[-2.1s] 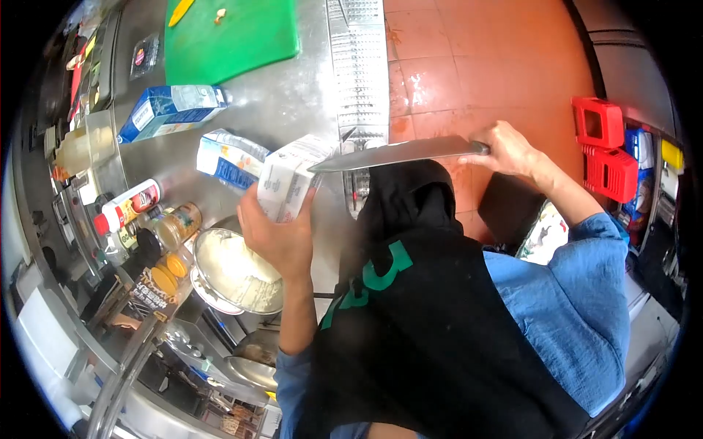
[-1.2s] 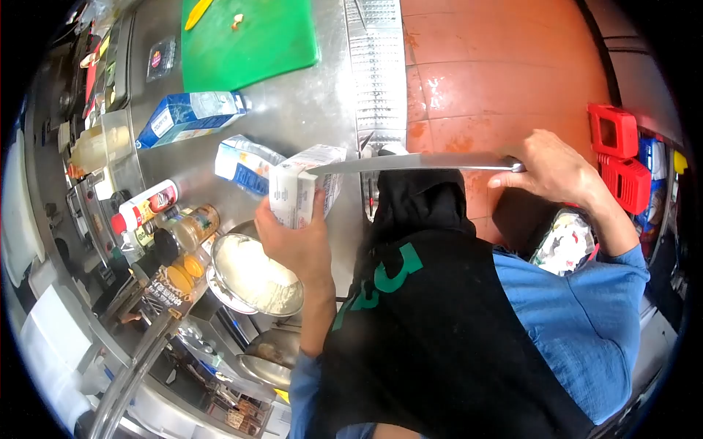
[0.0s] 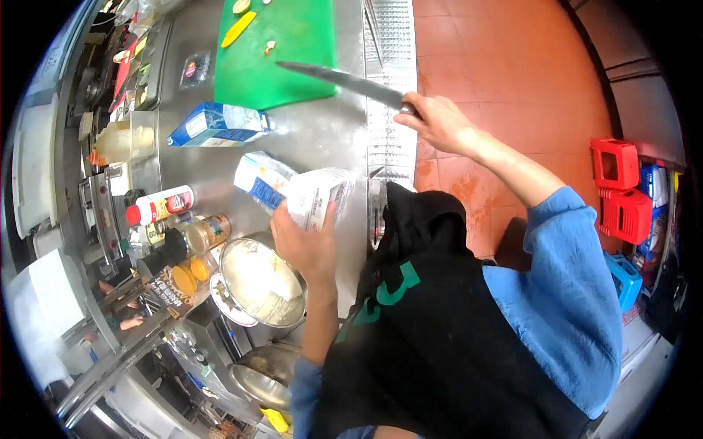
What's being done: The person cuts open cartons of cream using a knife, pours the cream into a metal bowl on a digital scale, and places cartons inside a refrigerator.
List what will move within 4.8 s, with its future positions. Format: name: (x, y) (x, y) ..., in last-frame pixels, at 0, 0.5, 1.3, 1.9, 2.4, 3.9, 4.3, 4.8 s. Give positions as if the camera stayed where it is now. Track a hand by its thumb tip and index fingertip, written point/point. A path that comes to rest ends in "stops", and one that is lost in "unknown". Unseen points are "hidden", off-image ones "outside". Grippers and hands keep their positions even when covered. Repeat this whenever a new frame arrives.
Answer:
chef's knife with black handle: (362, 87) (379, 143) (270, 85) stops
left hand: (329, 205)/(294, 200) (332, 206)/(297, 196) (334, 208)/(296, 197) (333, 208)/(294, 199) (331, 210)/(292, 199) (318, 209)/(310, 195) (318, 211)/(312, 197) (304, 210)/(300, 199)
right hand: (393, 119)/(410, 116) (395, 149)/(408, 177) (310, 178)/(333, 182) (296, 194)/(311, 180) (313, 203)/(316, 167) (341, 212)/(311, 181) (338, 212)/(309, 178) (322, 198)/(312, 186)

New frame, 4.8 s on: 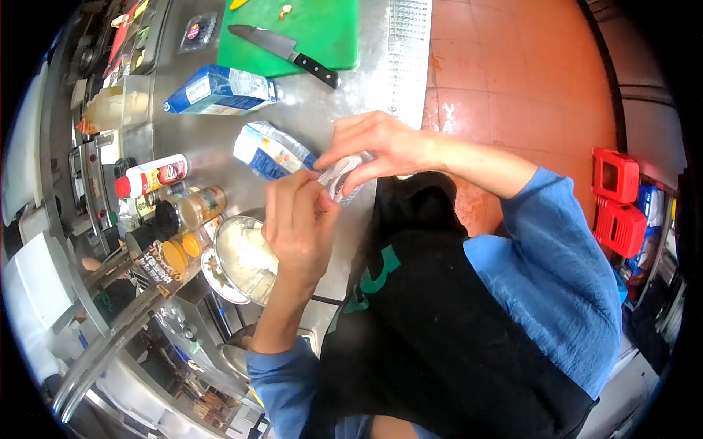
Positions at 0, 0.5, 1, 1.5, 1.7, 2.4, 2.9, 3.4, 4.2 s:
chef's knife with black handle: (285, 52) (285, 52) (344, 50) (360, 180) (379, 180) (331, 157) (302, 46) stops
white Elle & Vire whipping cream carton: (345, 178) (345, 185) (348, 179) (355, 188) (356, 188) (360, 191) (348, 189) (347, 175) (339, 206)
left hand: (321, 195)/(320, 183) (342, 175)/(334, 167) (342, 170)/(337, 162) (343, 177)/(338, 165) (347, 177)/(340, 161) (345, 179)/(343, 170) (350, 179)/(327, 164) (339, 174)/(328, 161) (316, 184)/(304, 197)
right hand: (343, 183)/(332, 169) (292, 59)/(309, 38) (376, 93)/(371, 72) (453, 208)/(420, 175) (470, 208)/(447, 179) (402, 175)/(384, 159) (340, 60)/(333, 51) (365, 151)/(363, 140) (570, 267)/(573, 265)

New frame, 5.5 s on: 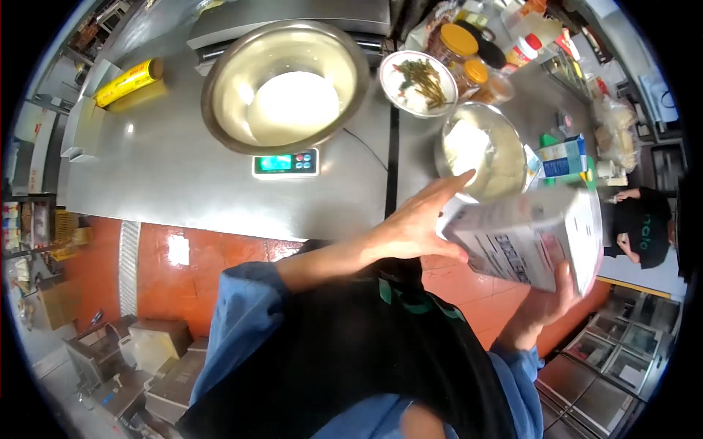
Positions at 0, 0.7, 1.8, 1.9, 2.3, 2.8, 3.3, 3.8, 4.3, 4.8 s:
white Elle & Vire whipping cream carton: (525, 236) (346, 142) (345, 97) (337, 91) (328, 124) (356, 119) (329, 102) (327, 133) (331, 94) (312, 132)
left hand: (460, 260)/(470, 169) (346, 175)/(384, 170) (218, 212)/(217, 214) (212, 215)/(204, 212) (220, 204)/(202, 197) stops
right hand: (556, 256)/(579, 232) (310, 84)/(352, 52) (341, 66)/(364, 6) (333, 67)/(362, 4) (337, 101)/(340, 30) (361, 93)/(375, 28) (327, 87)/(372, 13) (341, 125)/(346, 50) (331, 81)/(381, 3) (328, 122)/(334, 44)

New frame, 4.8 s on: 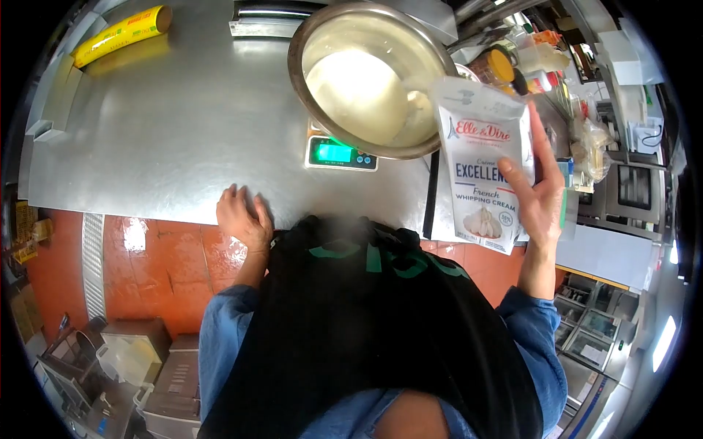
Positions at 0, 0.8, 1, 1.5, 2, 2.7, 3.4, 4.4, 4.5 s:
white Elle & Vire whipping cream carton: (483, 162) (528, 141) (500, 151) (501, 153) (520, 137) (495, 153) (534, 136) (505, 150) (517, 143)
right hand: (503, 161)/(529, 106) (550, 153)/(592, 132) (518, 152)/(551, 106) (516, 154)/(549, 109) (538, 146)/(583, 115) (510, 152)/(540, 103) (561, 151)/(596, 134) (520, 150)/(548, 104) (532, 152)/(566, 113)

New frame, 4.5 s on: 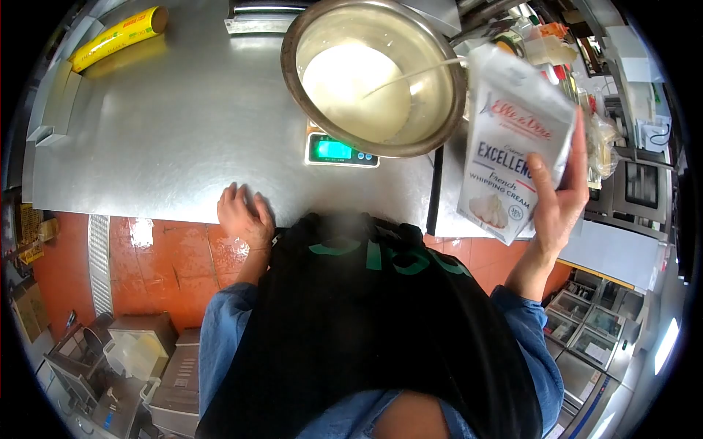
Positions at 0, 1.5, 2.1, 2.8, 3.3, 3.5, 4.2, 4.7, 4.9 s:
white Elle & Vire whipping cream carton: (516, 145) (545, 162) (499, 161) (486, 164) (486, 161) (511, 148) (524, 141) (497, 203) (501, 235)
right hand: (532, 155)/(569, 114) (575, 186)/(598, 179) (510, 170)/(552, 128) (497, 169)/(538, 119) (499, 167)/(541, 115) (519, 162)/(575, 123) (535, 162)/(595, 133) (494, 233)/(518, 206) (494, 260)/(519, 242)

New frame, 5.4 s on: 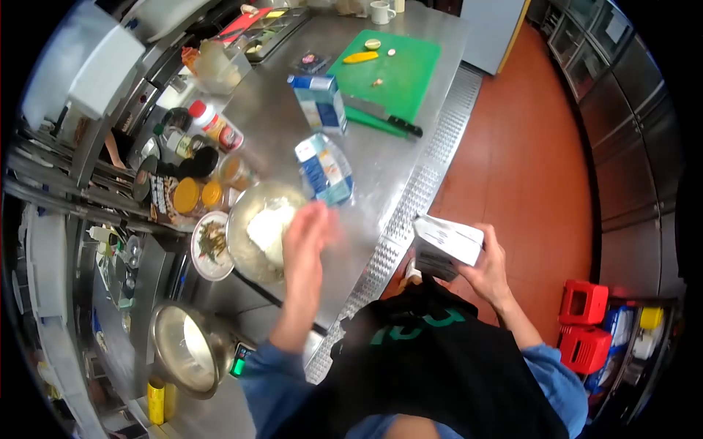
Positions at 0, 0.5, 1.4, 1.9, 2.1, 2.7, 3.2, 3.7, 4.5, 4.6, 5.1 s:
white Elle & Vire whipping cream carton: (446, 246) (536, 166) (534, 38) (558, 27) (564, 24) (576, 23) outside outside outside outside outside
dark blue milk carton: (320, 104) (321, 103) (430, 5) (536, 20) (548, 22) (565, 24) (561, 16) (561, 14) (561, 12) (562, 13) (572, 17)
glass refrigerator door with paper notice: hidden hidden hidden hidden (604, 47) (604, 47) (604, 47) (604, 47) (586, 12) (581, 5) (581, 2)
left hand: (323, 211)/(324, 203) (325, 76)/(288, 100) outside (537, 16)/(536, 12) (548, 18)/(551, 16) (565, 21)/(566, 19) (561, 13)/(562, 12) (562, 12)/(564, 12) (560, 8)/(563, 10) (561, 8)/(564, 9) (573, 14)/(576, 16)
right hand: (454, 262)/(470, 229) (546, 175)/(554, 160) (539, 44)/(542, 37) (562, 32)/(564, 28) (567, 29)/(570, 25) (578, 27)/(581, 24) (566, 0)/outside outside outside outside outside/(571, 1)

